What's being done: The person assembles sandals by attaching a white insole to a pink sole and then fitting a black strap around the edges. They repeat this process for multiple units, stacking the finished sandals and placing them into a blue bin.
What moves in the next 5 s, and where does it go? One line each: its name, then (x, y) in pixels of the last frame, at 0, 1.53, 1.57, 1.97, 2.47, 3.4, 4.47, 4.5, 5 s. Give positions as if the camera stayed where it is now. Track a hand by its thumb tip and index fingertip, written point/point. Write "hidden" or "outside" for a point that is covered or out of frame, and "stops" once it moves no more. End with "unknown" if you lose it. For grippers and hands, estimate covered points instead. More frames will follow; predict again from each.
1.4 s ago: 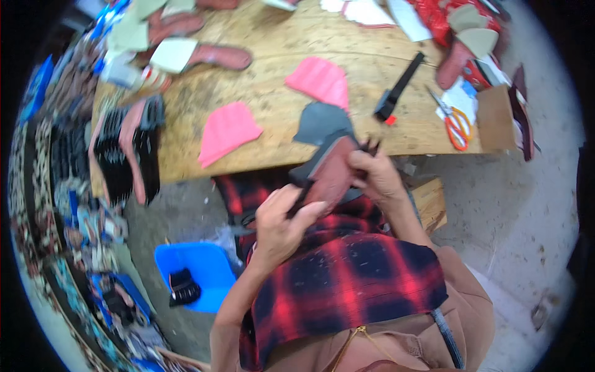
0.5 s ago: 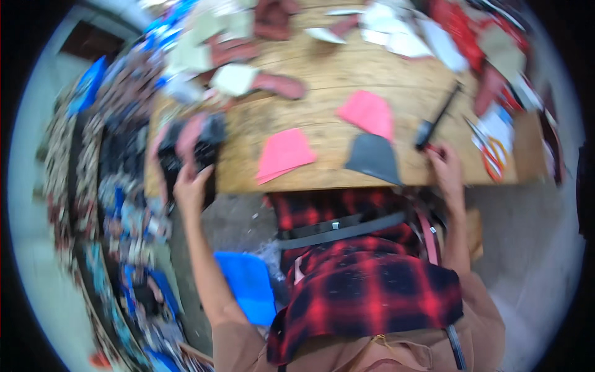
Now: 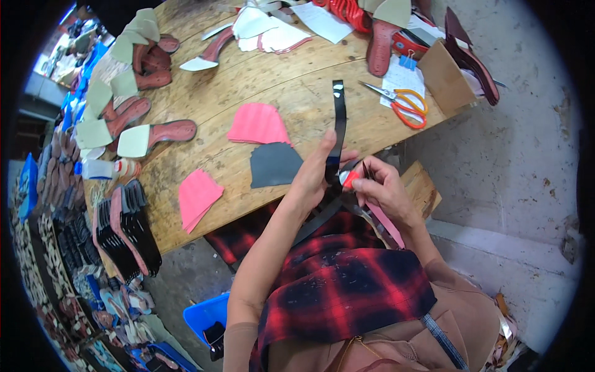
short black strap: (339, 126) (374, 144) (372, 144) (372, 161) (358, 136) (295, 126) (318, 125) (317, 125) hidden
pink sole with white insole: (113, 123) (113, 123) (113, 123) (121, 123) (130, 96) (239, 171) (349, 103) (355, 94) (386, 140)
pink sole with white insole: hidden (102, 107) (102, 107) (102, 107) (135, 62) (190, 109) stops
small black thread snips: (364, 173) (425, 85) (409, 89) hidden hidden hidden hidden hidden hidden
left hand: (330, 132)/(348, 145) (184, 132)/(173, 125) (174, 125)/(161, 121) (100, 121)/(89, 147) (106, 89)/(105, 87) (196, 134)/(211, 122) (300, 135)/(288, 109) (304, 143)/(291, 114) (292, 185)/(260, 137)
right hand: (355, 183)/(355, 181) (413, 82)/(412, 91) (400, 85)/(401, 95) (384, 111)/(383, 114) (359, 116)/(357, 120) (274, 131)/(272, 131) (362, 65)/(364, 76) (373, 52)/(373, 64) (387, 86)/(382, 91)

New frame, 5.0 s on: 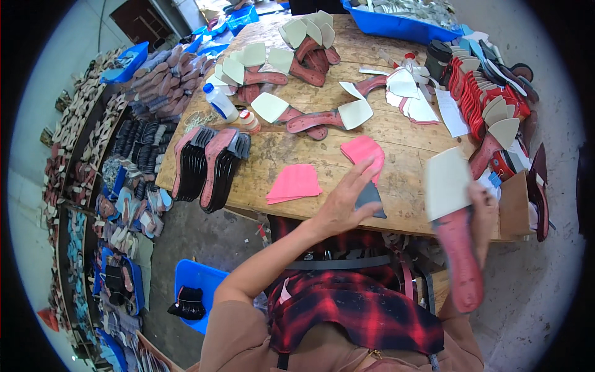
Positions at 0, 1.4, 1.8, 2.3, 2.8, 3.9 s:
short black strap: hidden (415, 213) (408, 228) (399, 229) (386, 213) (402, 233)
pink sole with white insole: (454, 225) (389, 252) (385, 264) (382, 255) (386, 229) (384, 255)
small black thread snips: hidden hidden (423, 237) (421, 232) (419, 221) (432, 215)
left hand: (379, 218)/(380, 172) (355, 301)/(365, 238) (343, 300)/(368, 253) (347, 292)/(367, 253) (380, 263)/(390, 234) (367, 262)/(361, 260)
right hand: (473, 186)/(468, 189) (412, 225)/(407, 224) (404, 238)/(399, 237) (414, 228)/(402, 234) (409, 211)/(392, 201) (432, 210)/(418, 218)

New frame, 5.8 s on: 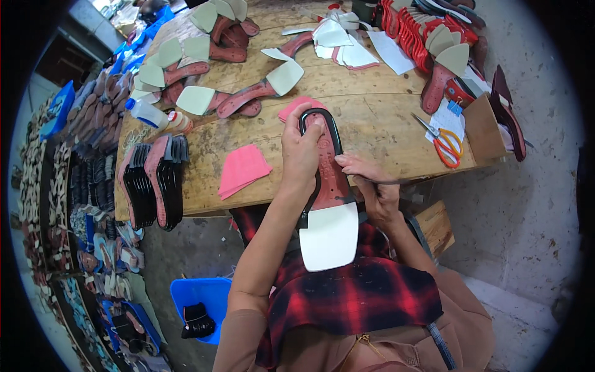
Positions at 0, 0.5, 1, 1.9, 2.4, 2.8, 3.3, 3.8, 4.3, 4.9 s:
short black strap: (335, 135) (351, 143) (372, 181) (363, 194) (340, 254) (344, 223) (341, 235) (297, 155) (301, 172) (311, 182)
pink sole with white insole: (328, 186) (361, 169) (378, 208) (361, 215) (353, 238) (343, 204) (332, 219) (281, 145) (283, 169) (294, 181)
small black thread snips: hidden hidden (396, 166) hidden hidden (394, 194) (371, 190) hidden hidden (329, 151)
left hand: (320, 121)/(313, 106) (319, 144)/(325, 139) (362, 237)/(362, 195) (353, 248)/(363, 199) (335, 260)/(357, 220) (338, 202)/(334, 198) (323, 225)/(331, 218) (257, 131)/(263, 136) (268, 150)/(293, 149) (281, 159)/(303, 163)
right hand: (354, 178)/(347, 168) (346, 208)/(397, 139) (379, 162)/(378, 168) (380, 190)/(367, 193) (390, 218)/(386, 216) (388, 178)/(376, 173) (349, 185)/(345, 184) (295, 169)/(298, 178) (300, 151)/(306, 160) (313, 154)/(311, 161)

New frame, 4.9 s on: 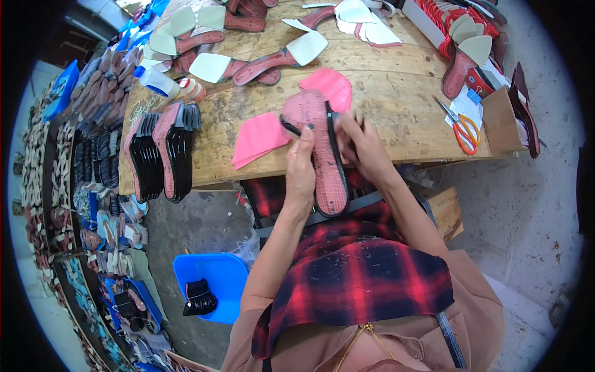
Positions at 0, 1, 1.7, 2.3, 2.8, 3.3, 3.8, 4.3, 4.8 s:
short black strap: (337, 153) (272, 170) (351, 201) (291, 177) (287, 176) (286, 182) (286, 188) hidden hidden
pink sole with white insole: (319, 151) (254, 170) (350, 196) (353, 179) (303, 189) (313, 181) (315, 177) (326, 170) (156, 140)
dark grey leather toe piece: (338, 133) (338, 133) (329, 131) (344, 133) (320, 151) (311, 139) (307, 145) (322, 134) (177, 119)
small black thread snips: (357, 123) hidden (343, 162) (370, 109) (364, 128) (356, 149) (356, 154) (393, 130) (415, 116)
left hand: (307, 126)/(329, 133) (225, 174)/(256, 151) (346, 219)/(334, 210) (346, 193)/(341, 184) (311, 169)/(314, 165) (307, 197)/(308, 184) (309, 192)/(314, 184) (325, 203)/(303, 174) (176, 167)/(169, 161)
right hand: (340, 124)/(337, 131) (328, 171)/(326, 164) (343, 155)/(339, 146) (356, 109)/(359, 102) (343, 169)/(345, 160) (338, 143)/(336, 154) (340, 144)/(335, 162) (349, 141)/(341, 148) (407, 110)/(399, 111)

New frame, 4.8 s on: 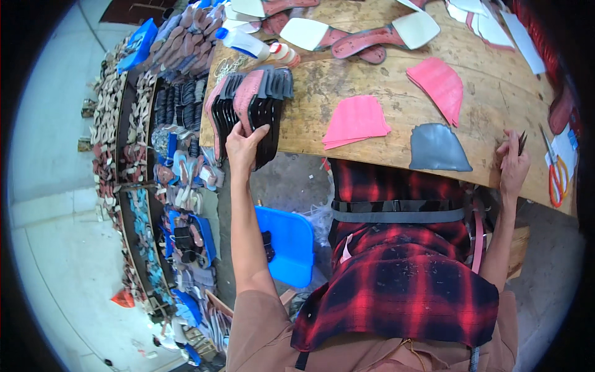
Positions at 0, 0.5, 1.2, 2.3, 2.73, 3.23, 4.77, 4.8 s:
long black strap: (398, 212) (398, 212) (389, 212) (376, 215) (426, 220) (426, 223) (416, 187) (423, 195)
left hand: (264, 130)/(257, 123) (264, 119)/(260, 119) (321, 200)/(325, 199) (305, 201)/(305, 190) (344, 220)/(346, 212) (334, 208)/(332, 194) (291, 201)/(294, 201) (288, 204)/(291, 204)
right hand: (515, 134)/(507, 132) (520, 140)/(511, 135) (411, 209)/(413, 192) (403, 199)/(402, 194) (349, 204)/(354, 201) (345, 201)/(344, 184) (554, 183)/(547, 174) (579, 187)/(575, 177)

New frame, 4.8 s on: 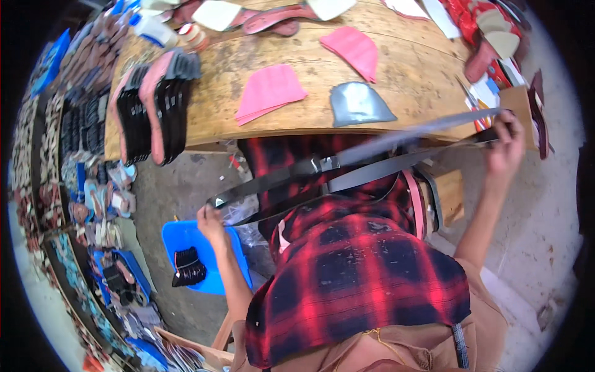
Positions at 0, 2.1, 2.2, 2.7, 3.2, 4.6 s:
long black strap: (351, 156) (552, 281) (536, 267) (366, 170) (425, 145) (398, 109)
left hand: (208, 205)/(210, 205) (442, 211)/(447, 193) (533, 204)/(531, 201) (86, 201)/(90, 204) (207, 194)/(200, 173) (397, 97)/(391, 101)

